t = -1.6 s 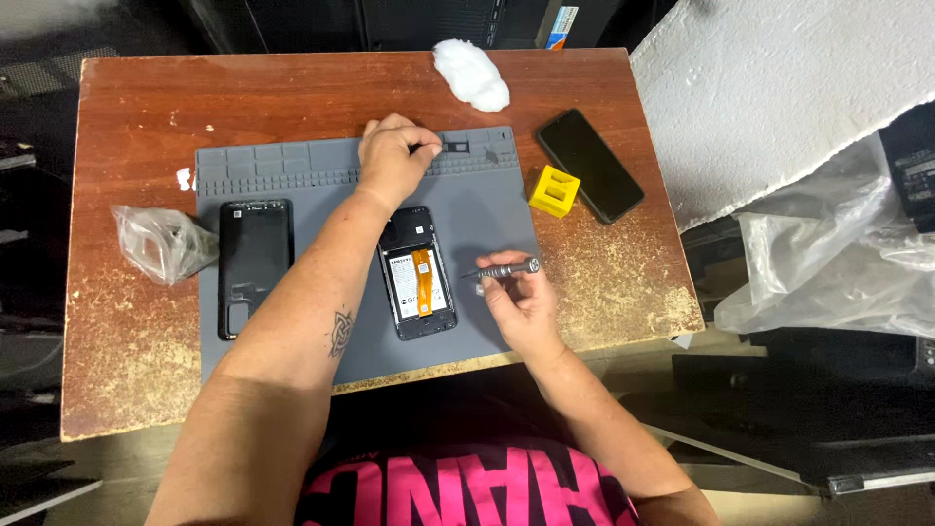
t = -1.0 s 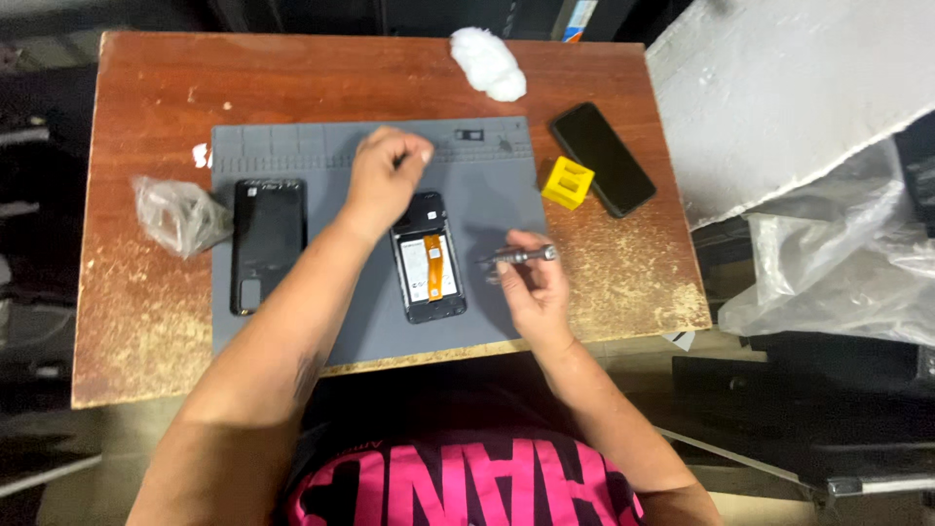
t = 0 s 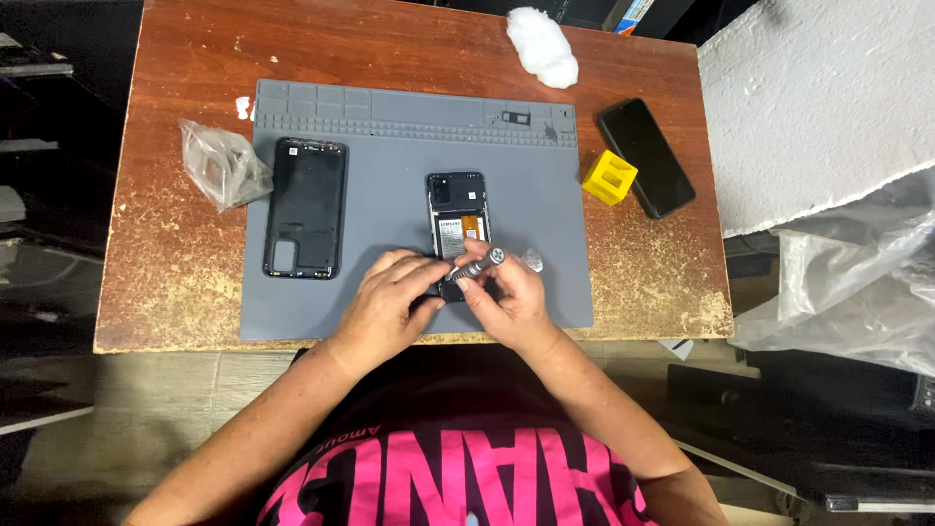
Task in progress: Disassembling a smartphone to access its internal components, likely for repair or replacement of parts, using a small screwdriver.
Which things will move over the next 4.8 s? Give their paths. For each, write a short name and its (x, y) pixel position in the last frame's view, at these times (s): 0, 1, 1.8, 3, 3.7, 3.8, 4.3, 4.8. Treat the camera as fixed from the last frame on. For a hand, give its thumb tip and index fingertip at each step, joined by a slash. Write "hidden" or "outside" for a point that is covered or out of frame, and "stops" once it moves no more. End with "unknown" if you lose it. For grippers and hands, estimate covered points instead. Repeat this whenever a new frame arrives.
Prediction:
small silver screwdriver: (476, 266) (453, 263) (453, 267) (458, 262) (471, 266) (473, 266) (506, 258) (560, 236)
left hand: (440, 301)/(451, 266) (444, 284)/(451, 260) (461, 295)/(446, 275) (455, 290)/(453, 264) (433, 281)/(452, 250) (435, 283)/(455, 259) (448, 275)/(449, 273) (501, 116)/(506, 114)
right hand: (461, 279)/(469, 240) (447, 282)/(455, 268) (438, 284)/(436, 265) (445, 277)/(446, 250) (449, 280)/(450, 257) (452, 278)/(452, 258) (486, 263)/(488, 245) (544, 241)/(550, 224)

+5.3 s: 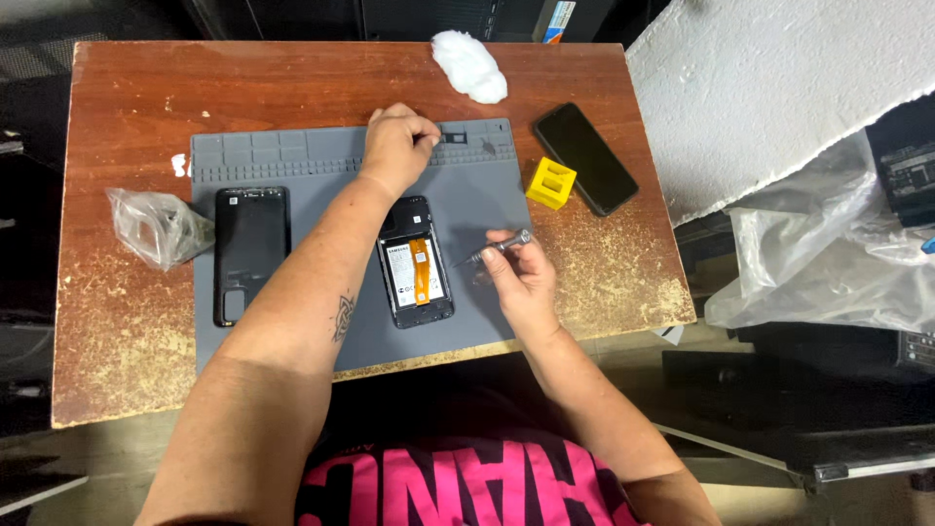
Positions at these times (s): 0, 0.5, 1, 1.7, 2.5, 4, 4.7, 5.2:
small silver screwdriver: (498, 248) (501, 247) (440, 294) (426, 302) (424, 306) (410, 307) (395, 306) (403, 302)
left hand: (433, 139)/(437, 135) (424, 128)/(429, 127) (384, 322)/(395, 310) (386, 333)/(393, 325) (385, 330)/(392, 324) (412, 329)/(397, 310) (406, 328)/(408, 300) (411, 321)/(403, 305)
right hand: (479, 255)/(483, 237) (484, 252)/(488, 235) (422, 303)/(427, 285) (406, 313)/(410, 294) (402, 318)/(406, 299) (375, 332)/(375, 309) (384, 325)/(382, 287) (388, 320)/(382, 293)

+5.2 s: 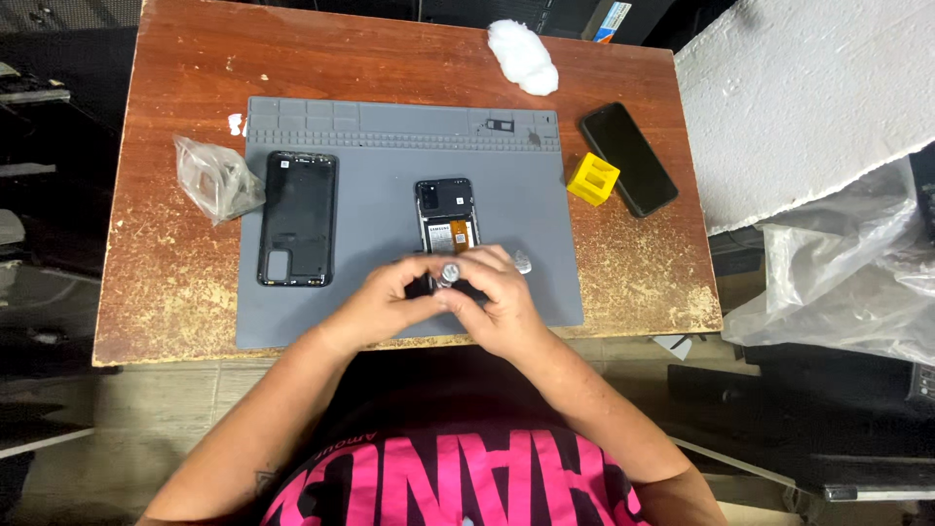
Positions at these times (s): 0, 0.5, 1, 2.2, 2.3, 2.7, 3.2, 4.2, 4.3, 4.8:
small silver screwdriver: (449, 276) (451, 274) (454, 279) (550, 250) (546, 248) (543, 245) (547, 248) (533, 269) (529, 274) (520, 304)
left hand: (451, 297)/(444, 281) (449, 298)/(448, 270) (430, 301)/(438, 261) (469, 158)/(470, 156) (471, 137)/(471, 133) (481, 129)/(481, 124) (474, 154)/(472, 151) (450, 302)/(441, 265) (450, 302)/(441, 267) (450, 302)/(442, 273)
right hand: (436, 291)/(434, 263) (436, 292)/(429, 270) (436, 294)/(433, 274) (538, 253)/(546, 234) (535, 255)/(542, 236) (528, 254)/(536, 233) (540, 252)/(546, 238) (508, 274)/(513, 265) (501, 279)/(509, 268) (489, 302)/(503, 296)

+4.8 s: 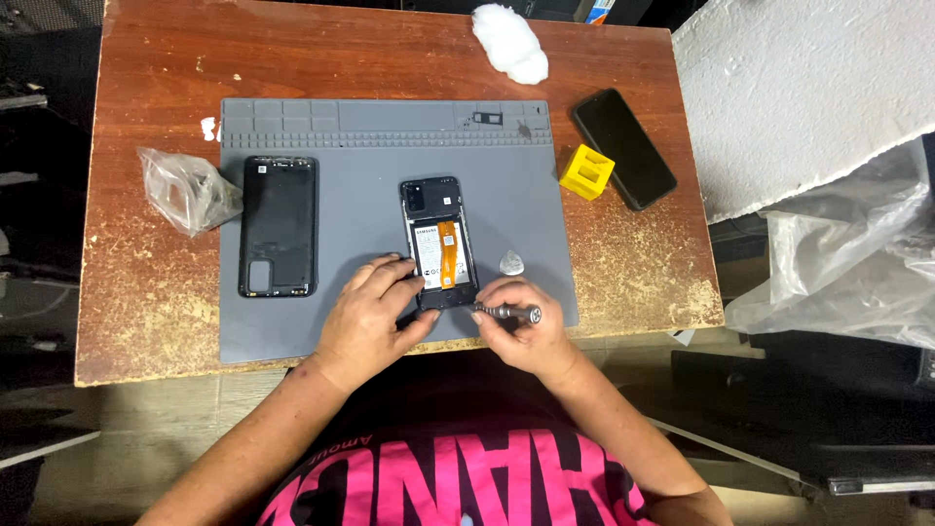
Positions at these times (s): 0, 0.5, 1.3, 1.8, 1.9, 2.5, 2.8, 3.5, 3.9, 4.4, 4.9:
small silver screwdriver: (507, 311) (505, 324) (500, 366) (543, 306) (529, 298) (536, 304) (527, 304) (547, 280) (545, 285) (524, 363) (524, 308)
opened smartphone with exposed battery: (438, 243) (438, 242) (439, 243) (442, 244) (442, 244) (442, 244) (442, 244) (437, 257) (436, 232) (450, 314) (435, 269)
small black speaker cover: (447, 298) (447, 298) (445, 282) (447, 284) (450, 293) (348, 181) (340, 184) stops
left hand: (435, 311)/(425, 282) (435, 310)/(424, 281) (435, 314)/(428, 277) (438, 311)/(431, 294) (440, 311)/(433, 299) (341, 216)/(338, 216) (387, 227)/(410, 211) (389, 249)/(455, 224) (417, 274)/(462, 195) (428, 338)/(442, 257) (393, 333)/(394, 242)
right hand: (474, 311)/(489, 304) (471, 315)/(485, 314) (467, 344)/(470, 351) (526, 275)/(512, 261) (517, 270)/(503, 250) (521, 280)/(504, 260) (518, 283)/(503, 268) (532, 257)/(534, 249) (532, 258)/(532, 252) (514, 340)/(511, 336) (511, 285)/(508, 278)

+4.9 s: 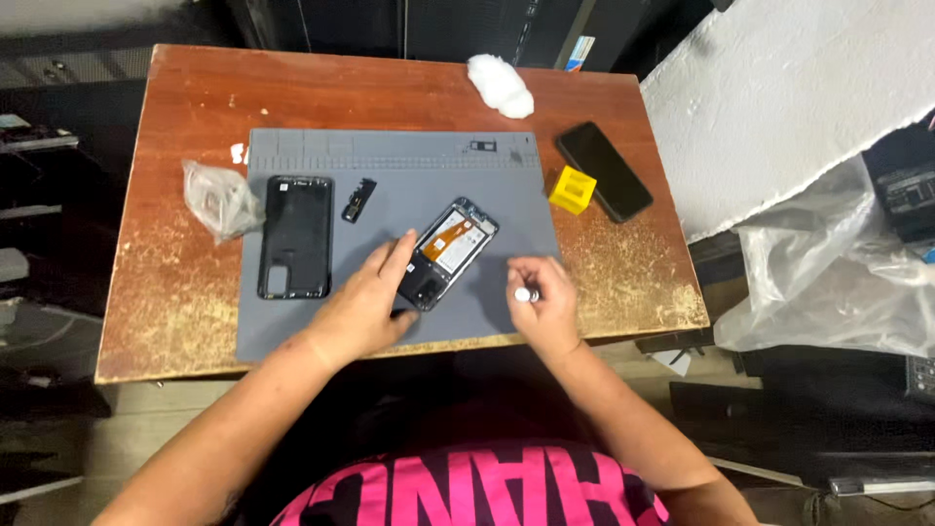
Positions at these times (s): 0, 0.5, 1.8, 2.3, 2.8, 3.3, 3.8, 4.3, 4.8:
small silver screwdriver: (526, 294) (501, 291) (473, 231) (553, 226) (488, 213) (475, 205) (496, 205) stops
opened smartphone with exposed battery: (446, 253) (442, 269) (438, 225) (437, 217) (439, 205) stops
left hand: (405, 318)/(408, 233) (419, 340)/(414, 271) (420, 292)/(434, 243) (430, 288)/(437, 225) (414, 267)/(427, 201) (411, 233)/(424, 211) (446, 226)/(463, 220) (446, 233)/(461, 230) (448, 229)/(462, 230)
right hand: (513, 274)/(511, 267) (501, 280)/(492, 260) (472, 236)/(460, 193) (546, 206)/(533, 190) (466, 220)/(468, 196) (464, 210)/(462, 196) (483, 212)/(485, 197) stops

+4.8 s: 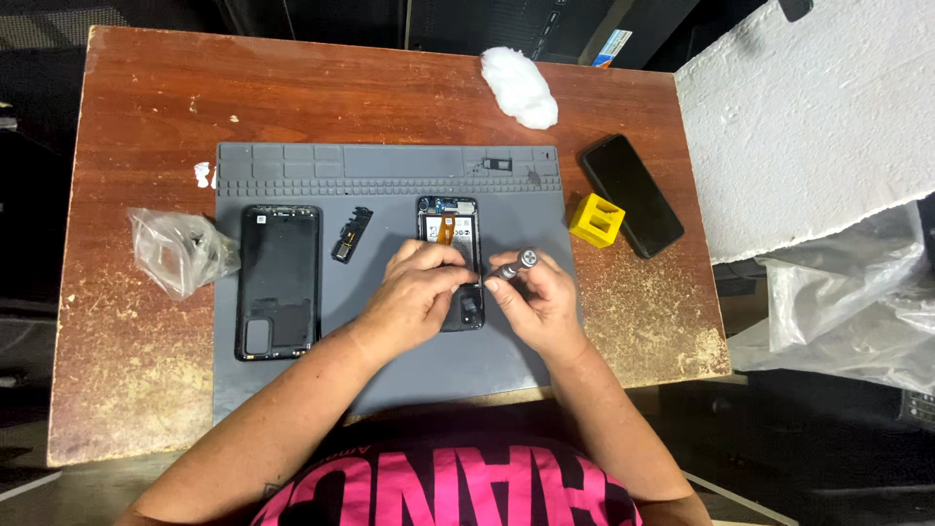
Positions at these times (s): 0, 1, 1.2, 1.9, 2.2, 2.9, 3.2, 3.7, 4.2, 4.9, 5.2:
small silver screwdriver: (511, 269) (511, 271) (511, 271) (512, 270) (513, 270) (510, 271) (509, 270) (509, 268) (505, 264) stops
left hand: (455, 283)/(472, 285) (454, 285)/(472, 286) (454, 286)/(472, 285) (454, 285)/(472, 287) (453, 285)/(470, 287) (453, 286)/(469, 288) (458, 274)/(475, 271) (510, 282)/(512, 274) (507, 276)/(517, 268) (509, 279)/(507, 269) (514, 289)/(501, 270)
right hand: (491, 276)/(494, 259) (485, 279)/(495, 261) (486, 278)/(495, 261) (487, 279)/(496, 260) (486, 279)/(496, 260) (483, 279)/(495, 262) (483, 281)/(490, 262) (481, 286)/(489, 278) (481, 284)/(486, 276) (473, 295)/(489, 272) (478, 291)/(500, 273)

